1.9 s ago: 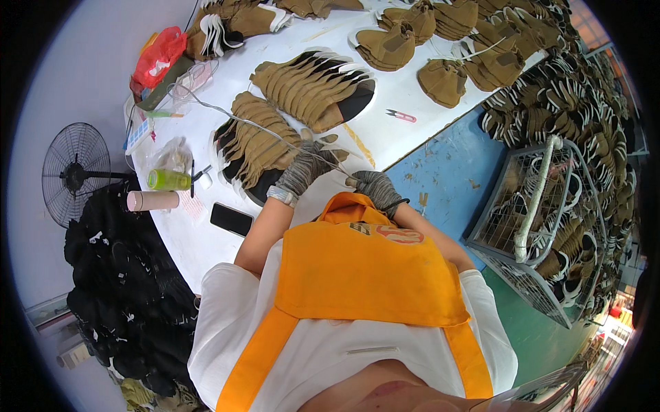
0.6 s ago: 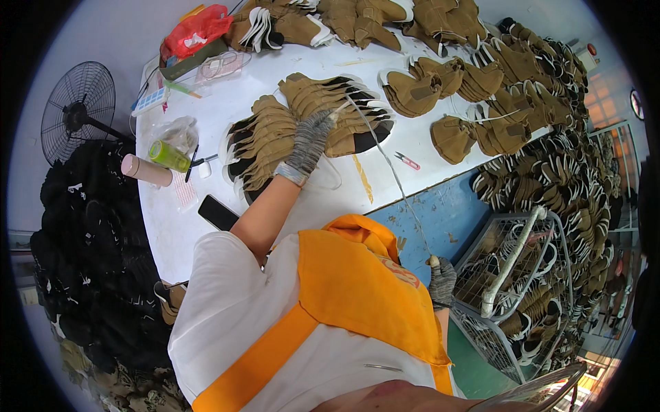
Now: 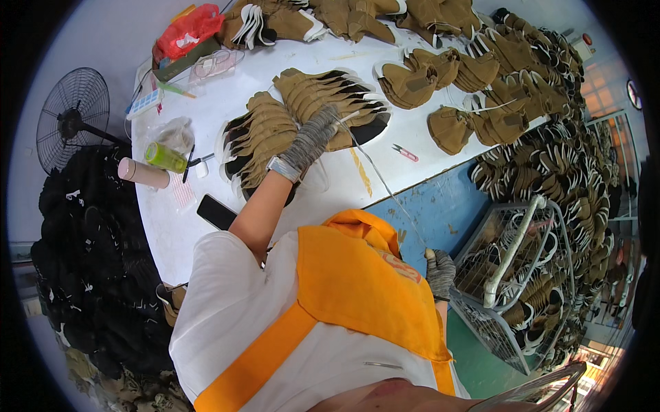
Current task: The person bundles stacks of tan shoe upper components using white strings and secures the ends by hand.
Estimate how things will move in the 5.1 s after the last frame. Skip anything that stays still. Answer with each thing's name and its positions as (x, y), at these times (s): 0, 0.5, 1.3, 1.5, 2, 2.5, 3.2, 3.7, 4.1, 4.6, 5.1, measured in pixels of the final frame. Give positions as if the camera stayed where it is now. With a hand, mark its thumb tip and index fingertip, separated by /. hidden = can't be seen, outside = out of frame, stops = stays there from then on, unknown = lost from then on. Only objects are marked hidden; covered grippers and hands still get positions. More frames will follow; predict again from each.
stack of tan shoe uppers: (260, 142) (260, 142) (278, 167) (276, 170) (281, 168) (280, 163) (282, 174) (283, 159) (274, 151) (279, 151) (283, 165)
stack of tan shoe uppers: (330, 105) (330, 105) (330, 105) (330, 105) (330, 105) (330, 105) (330, 105) (330, 105) (330, 105) (327, 117) (341, 135)
long wire threading tool: (386, 187) (381, 187) (369, 193) (362, 179) (272, 84) (278, 91) (393, 221) (390, 88) (327, 71) (314, 55) (314, 55)
white string: (323, 173) (335, 176) (327, 203) (327, 193) hidden hidden (317, 166) (263, 78) (262, 81) (257, 90) (276, 96)
left hand: (337, 127)/(333, 110) (351, 131)/(351, 131) (276, 96)/(264, 97) (272, 96)/(266, 101) (273, 95)/(272, 99) (276, 89)/(277, 92) (257, 91)/(258, 95) (265, 82)/(267, 85) (260, 83)/(259, 88) (258, 90)/(262, 94) (274, 97)/(275, 99)
right hand: (428, 252)/(430, 258) (422, 253)/(423, 262) (407, 242)/(409, 252) (395, 214)/(396, 223) (361, 167)/(356, 156) (366, 162)/(368, 167) (445, 260)/(444, 269) (425, 135)/(424, 142) (390, 116)/(390, 116) (288, 73)/(289, 82) (277, 97)/(276, 98)

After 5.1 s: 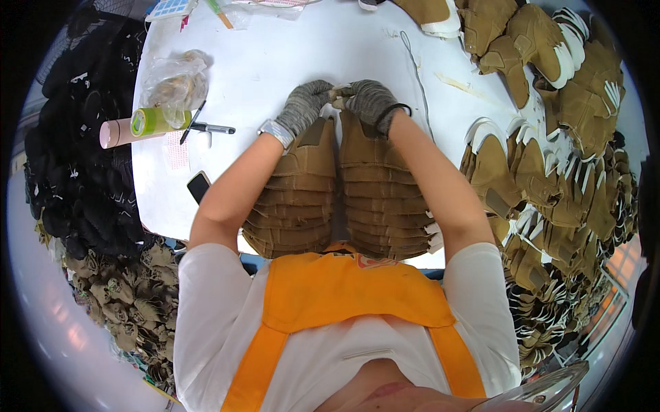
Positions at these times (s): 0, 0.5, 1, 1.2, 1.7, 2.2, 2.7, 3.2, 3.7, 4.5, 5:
white string: (336, 95) (324, 96) (334, 102) (337, 94) (347, 93) (350, 96) (342, 93) (332, 102) (348, 108) (347, 108) (349, 75)
left hand: (333, 94)/(334, 93) (322, 74)/(322, 52) (331, 72)/(335, 62) (335, 114)/(330, 107) (352, 106)/(351, 105) (352, 97)/(349, 96) (341, 92)/(344, 94) (335, 99)/(334, 101) (334, 100)/(326, 94) (333, 98)/(325, 95) (345, 93)/(344, 96)
right hand: (336, 103)/(334, 98) (337, 89)/(335, 86) (334, 98)/(332, 99) (338, 95)/(334, 94) (346, 89)/(343, 91) (356, 117)/(360, 94) (351, 100)/(353, 92) (334, 117)/(335, 107) (343, 101)/(331, 91) (343, 102)/(330, 85) (370, 64)/(378, 54)

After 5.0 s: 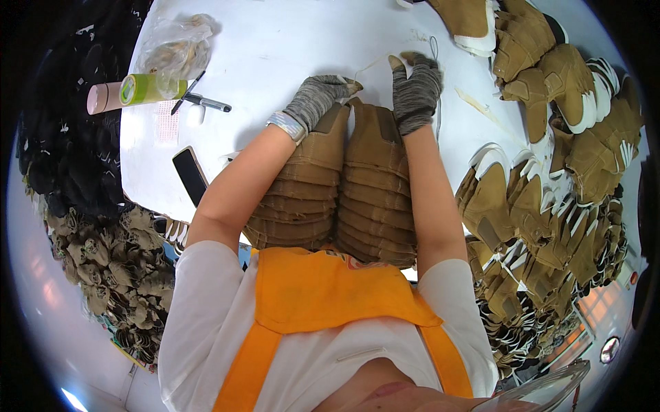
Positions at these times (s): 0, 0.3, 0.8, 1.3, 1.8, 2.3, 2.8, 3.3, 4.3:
white string: (366, 70) (352, 92) (356, 95) (351, 96) (348, 88) (363, 83) (356, 89) (361, 93) (362, 92)
left hand: (358, 89)/(356, 92) (350, 89)/(348, 91) (346, 82)/(349, 91) (343, 84)/(338, 102) (356, 66)/(358, 62) (358, 89)/(356, 88) (351, 85)/(351, 89) (356, 94)/(354, 74) (358, 94)/(345, 91)
right hand: (391, 63)/(403, 54) (359, 71)/(349, 80) (377, 75)/(368, 81) (360, 81)/(362, 88) (353, 85)/(358, 89) (372, 65)/(364, 69) (360, 85)/(358, 81) (363, 87)/(364, 81) (366, 93)/(363, 91)

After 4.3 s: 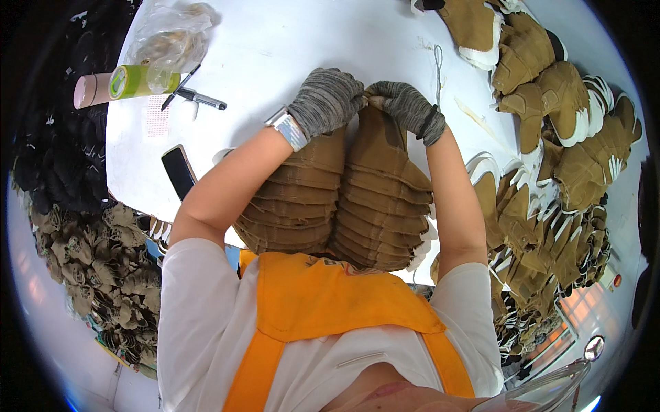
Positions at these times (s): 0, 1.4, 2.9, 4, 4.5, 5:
stack of tan shoe uppers: (382, 196) (373, 191) (411, 156) (337, 260) (337, 260) (385, 233)
left hand: (363, 100)/(349, 96) (258, 212)/(262, 203) (318, 275)/(319, 260) (208, 275)/(211, 271) (198, 263)/(202, 260) (229, 263)/(229, 240)
right hand: (371, 98)/(366, 96) (354, 108)/(354, 100) (385, 98)/(392, 80) (163, 285)/(160, 275) (192, 278)/(196, 267) (409, 170)/(424, 151)

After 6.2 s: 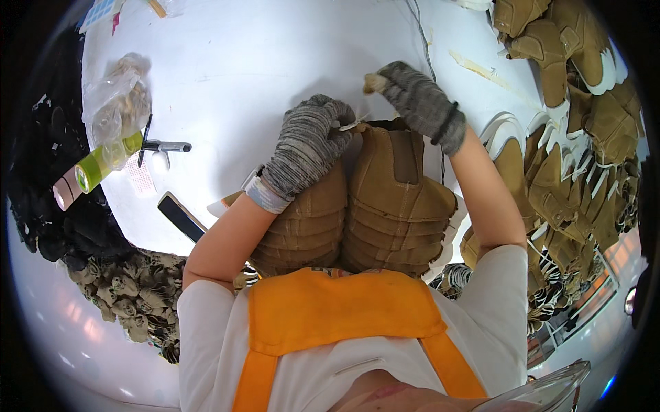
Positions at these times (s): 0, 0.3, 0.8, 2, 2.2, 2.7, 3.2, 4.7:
stack of tan shoe uppers: (304, 216) (309, 219) (307, 215) (312, 188) (316, 173) (240, 263) (240, 263) hidden
stack of tan shoe uppers: (397, 201) (400, 204) (396, 200) (390, 194) (413, 192) (285, 337) hidden hidden
white string: (357, 122) (351, 125) (355, 104) hidden hidden hidden hidden hidden
left hand: (341, 133)/(347, 118) (343, 129)/(344, 120) (344, 125)/(342, 119) (323, 86)/(324, 76) (363, 92)/(332, 58) (233, 300)/(231, 290) (214, 289)/(214, 283) (224, 238)/(218, 243)
right hand: (377, 94)/(369, 87) (346, 106)/(367, 119) (352, 69)/(351, 74) (356, 95)/(362, 87) (378, 68)/(381, 59) (191, 276)/(184, 255) (201, 267)/(199, 260) (195, 225)/(194, 220)

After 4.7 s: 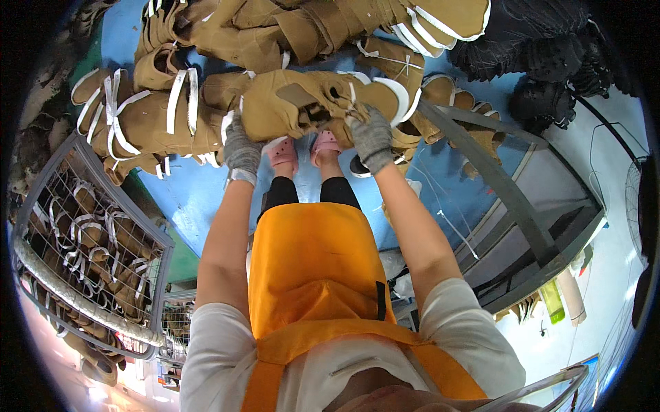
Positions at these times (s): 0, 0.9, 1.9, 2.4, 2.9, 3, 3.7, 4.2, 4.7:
tied bundle of tan shoe uppers: (309, 105) (338, 99) (304, 130) (307, 131) (304, 124) (306, 122) (310, 125) (303, 129) (310, 122)
left hand: (269, 139)/(239, 114) (333, 152)/(328, 116) (283, 173)/(275, 156) (292, 160)/(291, 139) (298, 165)/(288, 148) (301, 167)/(290, 151) (310, 99)/(298, 86) (320, 88)/(316, 87) (324, 80)/(310, 76)
right hand: (349, 115)/(354, 105) (349, 139)/(358, 126) (312, 160)/(308, 141) (335, 120)/(342, 105) (315, 131)/(317, 117) (316, 150)/(306, 130) (354, 81)/(355, 82) (329, 71)/(340, 72) (361, 90)/(347, 99)

